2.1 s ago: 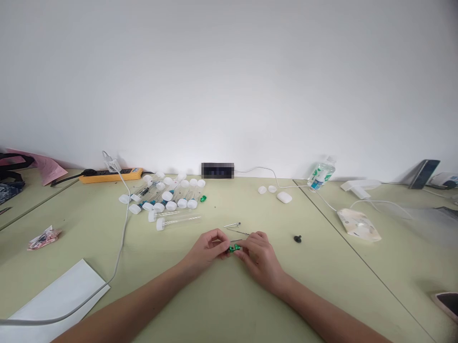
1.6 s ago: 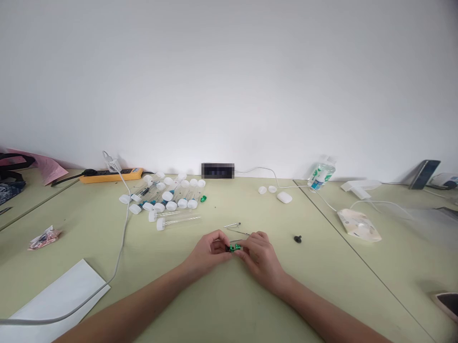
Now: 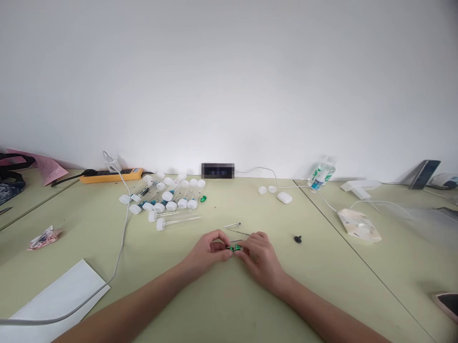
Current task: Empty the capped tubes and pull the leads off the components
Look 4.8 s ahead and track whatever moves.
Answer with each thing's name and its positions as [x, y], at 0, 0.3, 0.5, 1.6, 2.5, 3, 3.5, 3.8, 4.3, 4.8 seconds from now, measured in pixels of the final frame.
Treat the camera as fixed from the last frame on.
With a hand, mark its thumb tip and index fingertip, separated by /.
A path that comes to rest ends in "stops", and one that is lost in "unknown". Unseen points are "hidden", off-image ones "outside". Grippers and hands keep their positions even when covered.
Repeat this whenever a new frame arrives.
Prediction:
left hand: [233, 251]/[230, 247] [233, 248]/[229, 247] [232, 245]/[228, 248] [230, 241]/[228, 248] [233, 253]/[229, 247] [231, 243]/[228, 248] stops

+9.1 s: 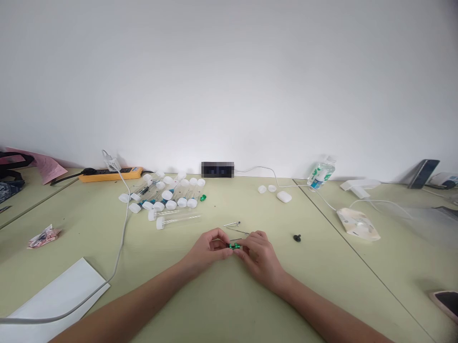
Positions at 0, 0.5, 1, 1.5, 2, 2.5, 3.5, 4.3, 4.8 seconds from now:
left hand: [233, 250]/[229, 245] [232, 247]/[228, 246] [233, 249]/[228, 246] [233, 252]/[229, 245] [232, 245]/[228, 246] [234, 250]/[230, 246] [234, 249]/[228, 246] [232, 247]/[228, 247] [208, 224]/[210, 217]

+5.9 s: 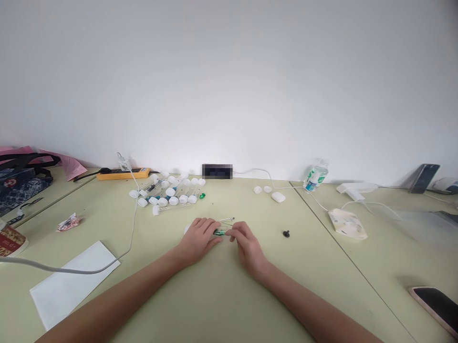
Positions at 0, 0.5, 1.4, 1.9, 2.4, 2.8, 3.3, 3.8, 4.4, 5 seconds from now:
clear plastic tube: [206, 231] [207, 233] [209, 238] [201, 229] [200, 228] [198, 225] [200, 221] [197, 216] [192, 222] [186, 227]
white tube cap: [258, 190] [258, 190] [258, 190] [258, 190] [258, 190] [258, 190] [244, 188] [228, 186] [193, 214] [192, 216]
thin metal rod: [229, 231] [229, 231] [227, 241] hidden hidden hidden hidden hidden hidden hidden
thin metal pin: [227, 219] [227, 219] [227, 219] [227, 219] [220, 220] [213, 214] hidden hidden hidden hidden
left hand: [221, 238]/[222, 229] [220, 239]/[222, 228] [223, 248]/[227, 235] [209, 229]/[213, 217] [210, 233]/[214, 219] [203, 226]/[209, 214] [204, 225]/[207, 209] [202, 222]/[205, 209] unknown
right hand: [238, 237]/[225, 236] [234, 234]/[228, 237] [237, 256]/[217, 244] [233, 231]/[231, 233] [225, 218]/[224, 224] [218, 208]/[219, 217] [247, 183]/[247, 177] [228, 182]/[226, 183] [193, 215]/[184, 206] [192, 218]/[182, 211]

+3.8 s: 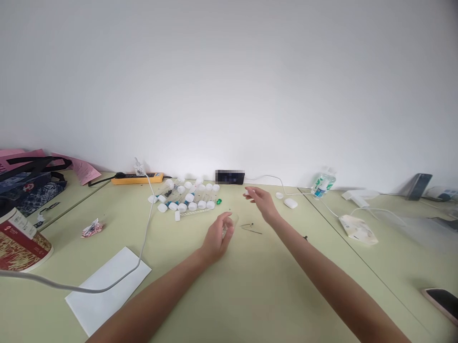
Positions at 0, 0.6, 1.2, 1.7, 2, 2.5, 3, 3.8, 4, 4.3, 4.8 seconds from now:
clear plastic tube: [230, 223] [226, 228] [223, 233] [222, 233] [222, 233] [208, 186] [184, 186] [192, 184] stops
white tube cap: [248, 193] [226, 221] [226, 223] [225, 222] [225, 222] [208, 174] [204, 177] [200, 181] stops
green metal component: [219, 202] [219, 202] [219, 202] [219, 202] [219, 202] [219, 202] [219, 202] [218, 203] [224, 212] [233, 223] [238, 224]
right hand: [250, 190]/[247, 190] [230, 222]/[220, 213] [229, 224]/[218, 218] [228, 227]/[219, 220] [223, 231]/[218, 220] [208, 182]/[203, 170] [195, 191]/[178, 182] [218, 203]/[217, 205] [224, 211]/[223, 214] [231, 221]/[231, 223] [257, 216]/[253, 215]

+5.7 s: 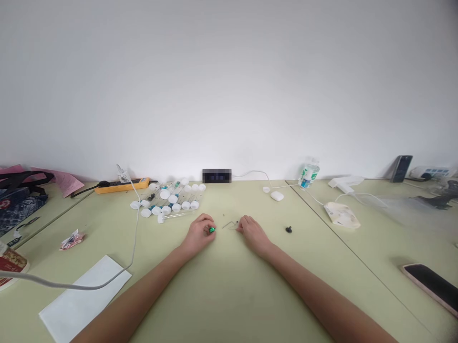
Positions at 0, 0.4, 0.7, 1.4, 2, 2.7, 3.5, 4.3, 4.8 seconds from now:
green metal component: [212, 230] [221, 239] [222, 242] [222, 243] [220, 242] [211, 233] stops
thin dark hex key: [234, 227] [228, 224] [223, 234] [222, 235] [221, 234] [210, 224] stops
left hand: [214, 231]/[217, 230] [226, 245]/[227, 242] [229, 249]/[230, 244] [229, 250]/[229, 245] [227, 250]/[222, 247] [216, 239]/[213, 232] [211, 241]/[215, 231] stops
right hand: [240, 227]/[239, 231] [238, 225]/[233, 227] [228, 237]/[224, 237] [227, 238]/[223, 236] [240, 223]/[234, 218] [231, 216]/[229, 217] [231, 215]/[223, 216] [231, 215]/[223, 217] [235, 216]/[228, 217]

